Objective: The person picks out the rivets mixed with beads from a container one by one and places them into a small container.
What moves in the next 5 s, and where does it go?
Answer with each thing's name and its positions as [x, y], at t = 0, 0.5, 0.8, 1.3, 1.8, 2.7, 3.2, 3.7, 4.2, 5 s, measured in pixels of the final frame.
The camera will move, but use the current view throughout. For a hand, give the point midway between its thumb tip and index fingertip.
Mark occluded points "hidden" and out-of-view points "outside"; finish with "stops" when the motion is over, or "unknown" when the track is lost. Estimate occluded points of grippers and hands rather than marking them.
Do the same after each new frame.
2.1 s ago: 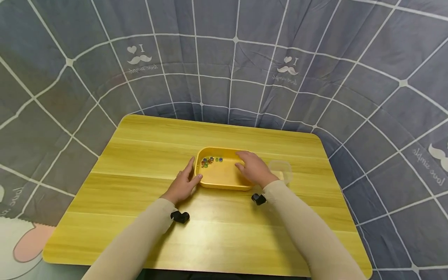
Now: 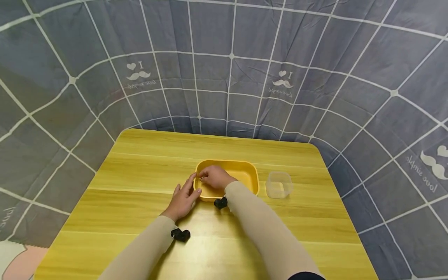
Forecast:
right hand: [197, 180] [197, 183] [197, 183] [198, 184] [197, 186] [198, 185] [199, 184] [200, 182] [202, 179] [211, 166]

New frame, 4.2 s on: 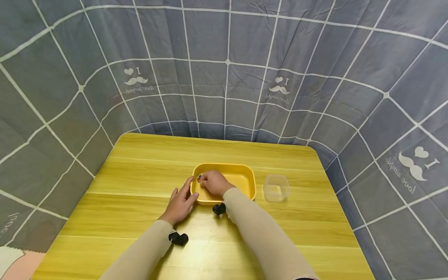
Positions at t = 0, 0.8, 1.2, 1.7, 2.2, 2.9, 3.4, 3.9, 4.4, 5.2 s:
small metal rivet: hidden [210, 171] [216, 167] [226, 163] [244, 160] [263, 173] [263, 181] [266, 181] hidden hidden
right hand: [198, 184] [208, 172] [214, 167] [224, 164] [243, 161] [260, 174] [262, 182] stops

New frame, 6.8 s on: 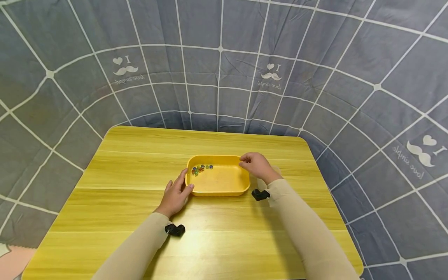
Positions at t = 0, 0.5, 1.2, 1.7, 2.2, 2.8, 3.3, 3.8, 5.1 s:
right hand: [237, 162] [233, 163] [231, 162] [231, 163] [229, 166] stops

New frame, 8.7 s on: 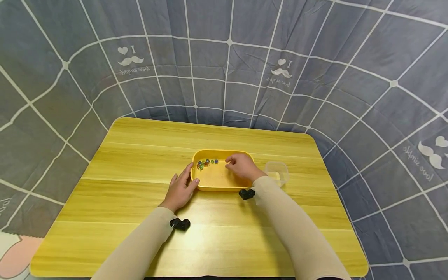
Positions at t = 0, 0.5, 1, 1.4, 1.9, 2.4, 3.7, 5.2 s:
right hand: [223, 164] [215, 165] [207, 165] [200, 167] [197, 168] [196, 172] stops

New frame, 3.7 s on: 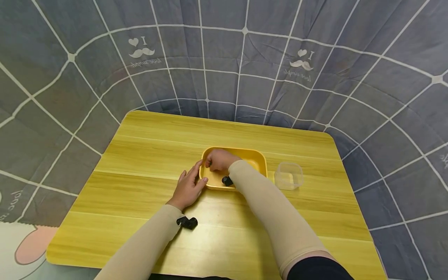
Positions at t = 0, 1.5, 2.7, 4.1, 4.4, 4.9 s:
small metal rivet: hidden hidden hidden hidden [229, 165] [243, 161]
yellow plastic tray with beads: [233, 169] [235, 170] [239, 169] [242, 173] stops
right hand: [207, 169] [208, 168] [215, 169] [220, 164] [228, 167] [241, 162]

